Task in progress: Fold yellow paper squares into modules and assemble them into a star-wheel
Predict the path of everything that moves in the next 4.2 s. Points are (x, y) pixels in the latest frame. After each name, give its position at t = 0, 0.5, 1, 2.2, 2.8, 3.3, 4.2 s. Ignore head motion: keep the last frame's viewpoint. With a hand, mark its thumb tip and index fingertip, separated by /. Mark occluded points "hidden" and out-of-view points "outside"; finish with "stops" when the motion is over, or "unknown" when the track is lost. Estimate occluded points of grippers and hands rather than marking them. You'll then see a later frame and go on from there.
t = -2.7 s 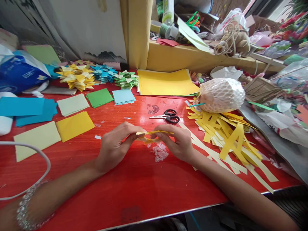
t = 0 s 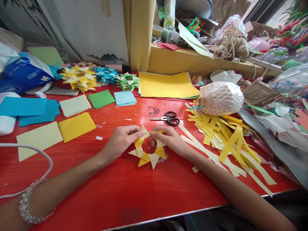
left hand: (146, 132)/(147, 138) (148, 133)/(145, 142) (147, 132)/(142, 141) (147, 131)/(141, 140) (145, 133)/(144, 138) (147, 130)/(145, 129) (146, 131)/(145, 136)
right hand: (151, 132)/(152, 142) (150, 134)/(151, 144) (150, 134)/(149, 140) (149, 134)/(147, 128) (151, 131)/(152, 134) (152, 130)/(152, 133) (150, 134)/(148, 137)

